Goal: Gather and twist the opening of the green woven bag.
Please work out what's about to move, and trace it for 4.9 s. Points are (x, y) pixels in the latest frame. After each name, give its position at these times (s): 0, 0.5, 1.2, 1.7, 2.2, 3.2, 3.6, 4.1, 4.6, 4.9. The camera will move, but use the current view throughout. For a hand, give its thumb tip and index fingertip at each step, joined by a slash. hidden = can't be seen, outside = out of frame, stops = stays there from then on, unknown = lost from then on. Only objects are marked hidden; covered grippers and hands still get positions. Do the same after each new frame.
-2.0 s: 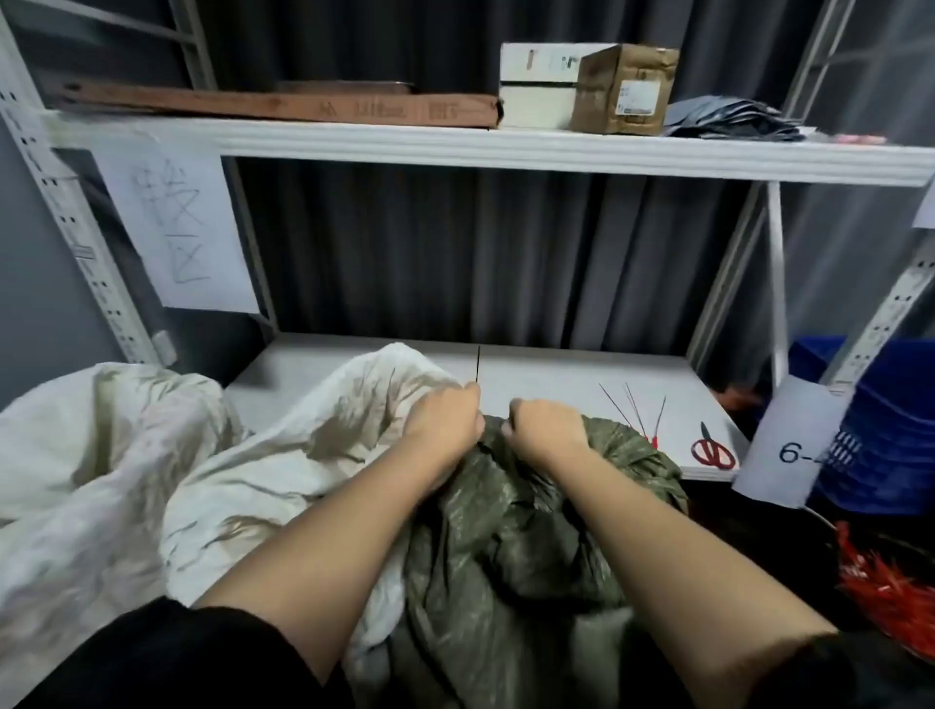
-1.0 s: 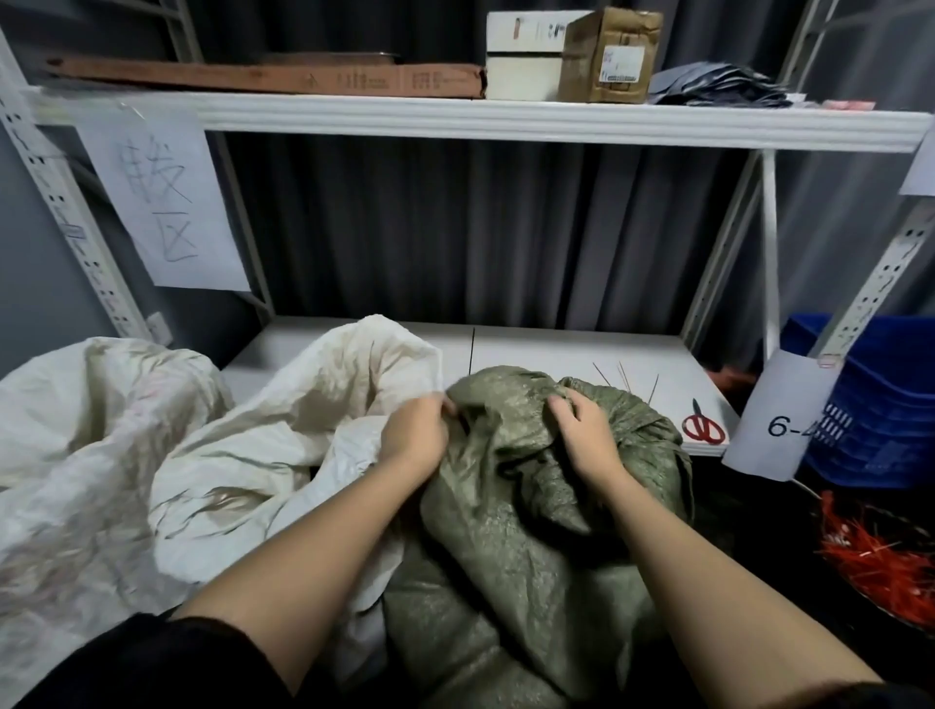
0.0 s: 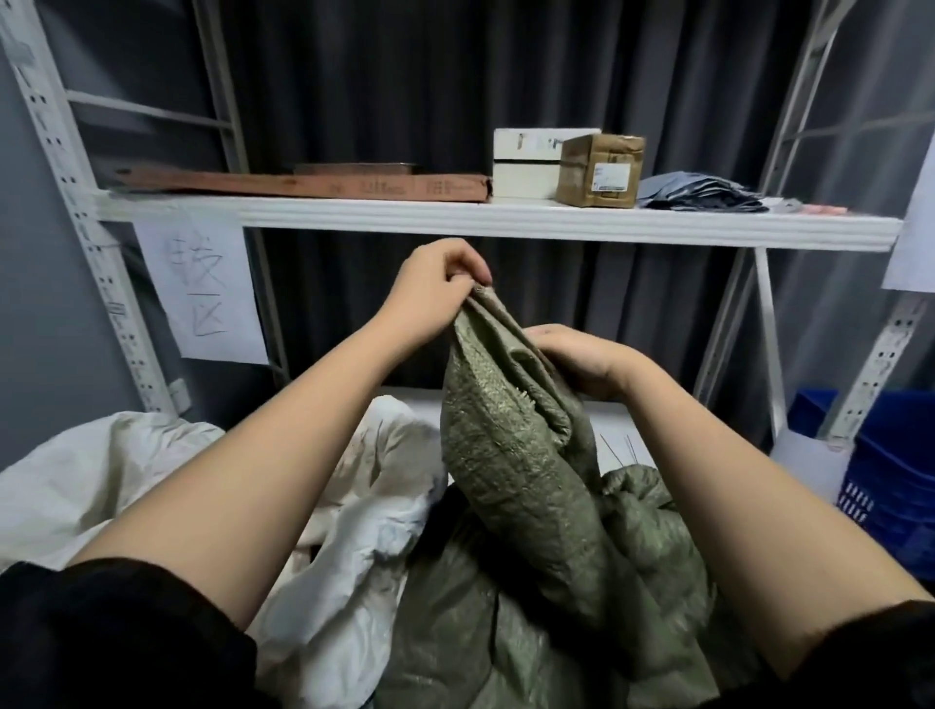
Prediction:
green woven bag: (541, 526) (541, 509) (526, 484) (520, 453) (486, 471) (483, 501) (487, 462) (471, 460) (473, 471) (473, 471)
left hand: (453, 283)/(489, 279) (451, 289)/(444, 313) (447, 361)/(432, 315) (440, 410)/(439, 393) (367, 377)/(371, 378) (344, 352)/(365, 346) (430, 376)/(432, 362) (344, 349)/(354, 346) (330, 337)/(328, 349) (337, 330)/(328, 346)
right hand: (503, 357)/(494, 361) (533, 284)/(545, 274) (482, 258)/(479, 276) (486, 167)/(473, 174) (480, 244)/(459, 250) (476, 375)/(475, 392) (458, 185)/(452, 187) (396, 256)/(442, 244) (487, 317)/(481, 319) (466, 326)/(474, 333)

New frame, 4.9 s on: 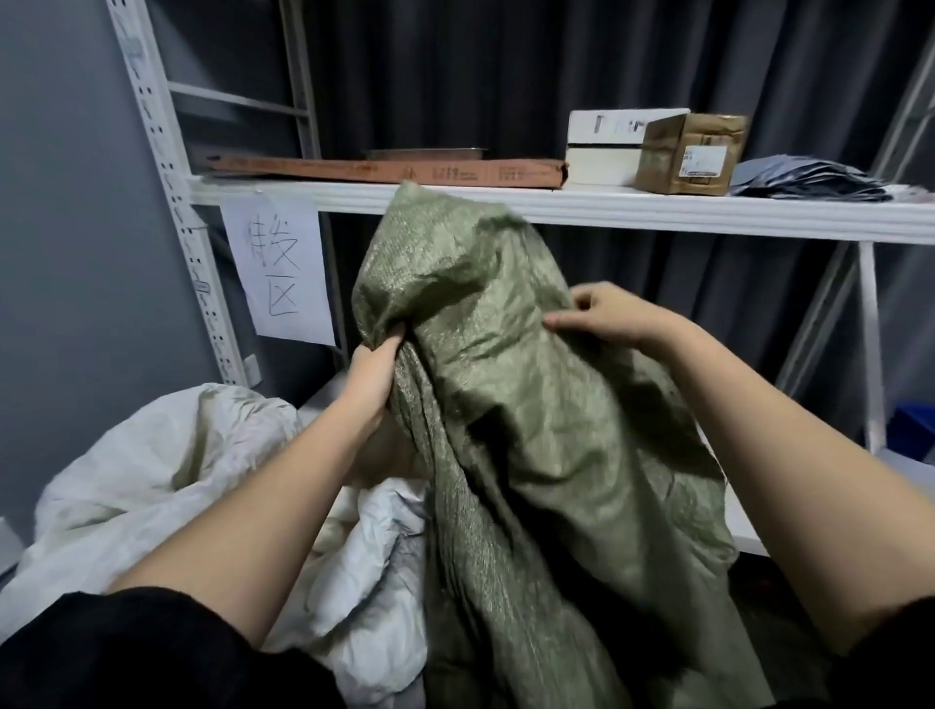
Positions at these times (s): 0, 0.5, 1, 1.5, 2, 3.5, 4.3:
green woven bag: (541, 468) (560, 447) (543, 453) (566, 449) (541, 444) (538, 440) (530, 438)
left hand: (411, 316)/(398, 332) (536, 388)/(522, 386) (438, 370)/(436, 372) (560, 389)/(537, 384) (469, 356)/(458, 374) (509, 376)/(498, 391) (491, 387)/(505, 392)
right hand: (542, 318)/(549, 325) (524, 148)/(515, 151) (581, 374)/(586, 363) (538, 186)/(520, 195) (549, 303)/(565, 261) (579, 251)/(570, 245) (546, 233)/(536, 241)

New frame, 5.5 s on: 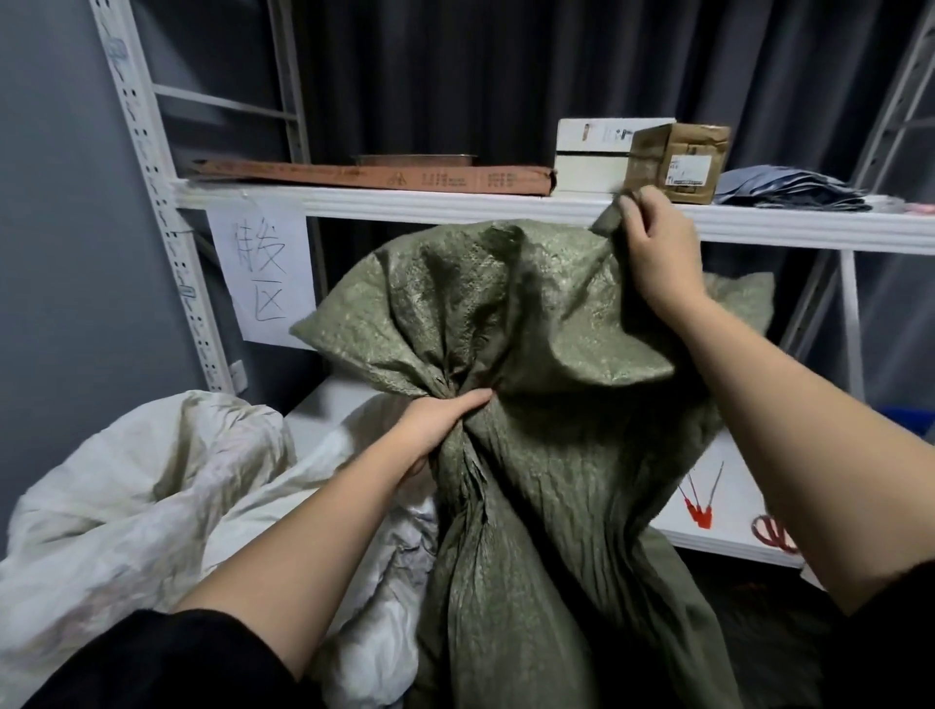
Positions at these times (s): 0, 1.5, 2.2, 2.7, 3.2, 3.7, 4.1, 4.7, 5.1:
green woven bag: (541, 453) (568, 453) (522, 458) (558, 457) (529, 464) (524, 454) (534, 481) (547, 496) (543, 493)
left hand: (498, 393)/(480, 413) (564, 397)/(558, 407) (498, 396)/(495, 405) (583, 386)/(569, 410) (518, 378)/(531, 391) (527, 333)/(529, 348) (559, 331)/(567, 365) (577, 455)/(553, 417) (539, 446)/(548, 442)
right hand: (623, 197)/(623, 224) (481, 171)/(492, 168) (579, 302)/(576, 273) (548, 219)/(532, 216) (545, 312)/(593, 257) (597, 363)/(649, 362) (488, 434)/(487, 409) (504, 392)/(511, 408) (529, 395)/(552, 425)

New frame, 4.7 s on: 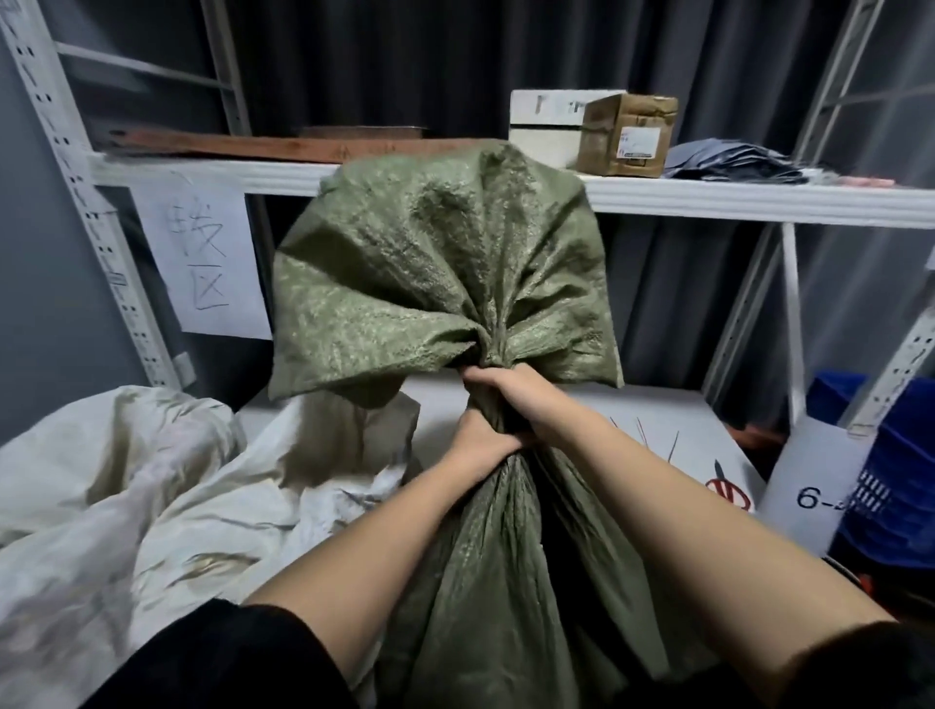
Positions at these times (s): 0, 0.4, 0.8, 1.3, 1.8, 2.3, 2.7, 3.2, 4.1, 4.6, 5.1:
green woven bag: (504, 475) (500, 472) (509, 501) (536, 510) (574, 566) (557, 550) (541, 552) (533, 532) (588, 587) (566, 555) (545, 553)
left hand: (533, 433)/(509, 396) (496, 426)/(505, 421) (531, 459)/(517, 458) (560, 473)/(540, 437) (537, 485)/(543, 425) (541, 465)/(530, 465) (507, 473)/(515, 478) (548, 480)/(551, 470) (547, 463)/(544, 431) (555, 448)/(520, 473) (528, 449)/(532, 436)
right hand: (457, 373)/(465, 388) (482, 374)/(507, 404) (530, 413)/(476, 388) (543, 409)/(532, 399) (567, 487)/(573, 496) (534, 417)/(535, 373) (539, 476)/(510, 451) (559, 435)/(525, 403) (574, 463)/(557, 459) (565, 346)/(558, 334) (561, 474)/(529, 444)

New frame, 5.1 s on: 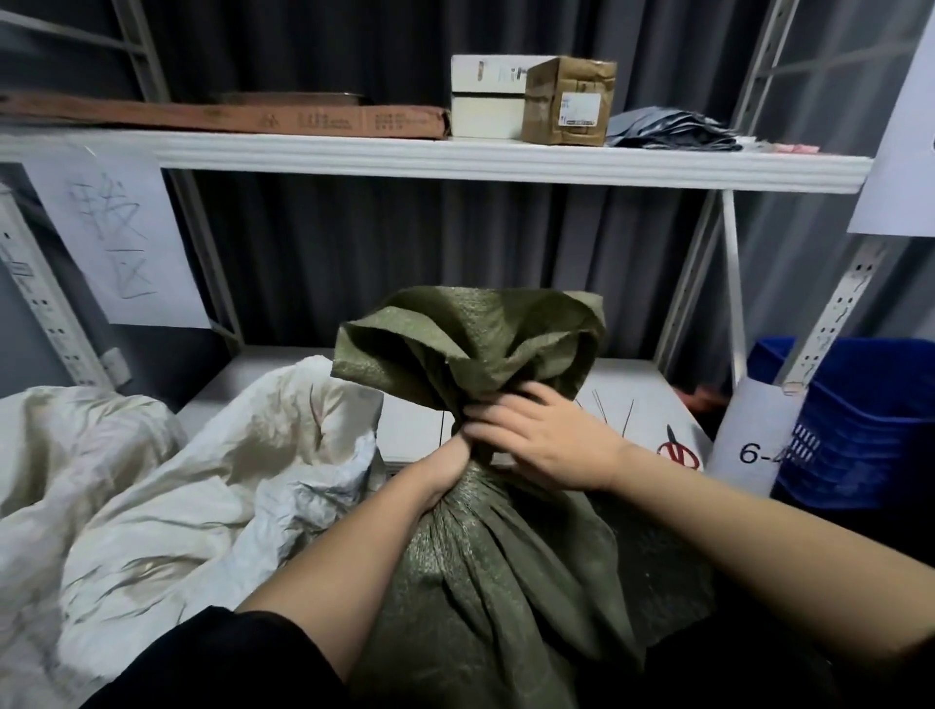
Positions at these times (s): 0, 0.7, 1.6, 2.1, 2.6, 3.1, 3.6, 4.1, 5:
green woven bag: (500, 526) (515, 550) (518, 545) (511, 528) (526, 535) (523, 534) (509, 510) (506, 518) (506, 539)
left hand: (480, 425)/(485, 412) (502, 460)/(491, 404) (486, 429)/(488, 428) (506, 419)/(526, 436) (526, 463)/(508, 445) (490, 481)/(486, 461) (498, 440)/(496, 424) (484, 439)/(484, 447) (519, 457)/(483, 427)
right hand: (512, 447)/(479, 420) (533, 447)/(513, 404) (476, 471)/(480, 455) (553, 423)/(511, 387) (538, 378)/(525, 372) (538, 427)/(530, 394) (482, 449)/(505, 415) (518, 470)/(509, 387) (508, 478)/(501, 406)

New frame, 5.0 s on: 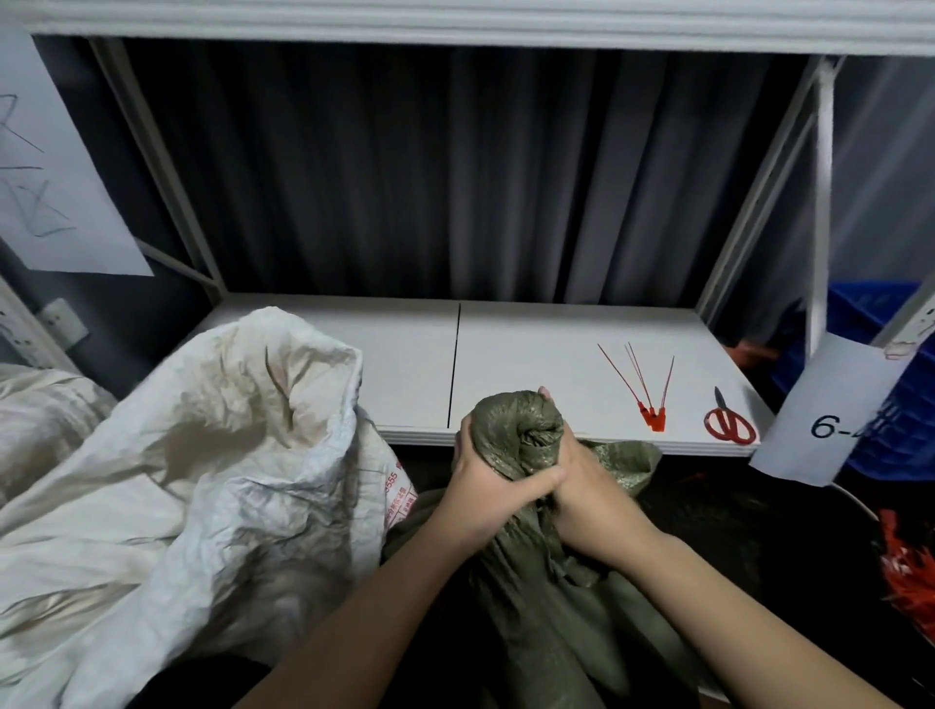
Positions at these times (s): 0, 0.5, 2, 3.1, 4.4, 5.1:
green woven bag: (544, 577) (540, 580) (549, 575) (551, 578) (529, 581) (522, 591)
left hand: (565, 468)/(508, 415) (529, 448)/(526, 434) (524, 435)/(516, 423) (530, 460)/(530, 446) (557, 484)/(514, 439) (529, 467)/(517, 450)
right hand: (542, 484)/(535, 389) (519, 504)/(537, 419) (588, 473)/(583, 432) (542, 481)/(532, 479) (491, 496)/(509, 445) (469, 545)/(473, 482)

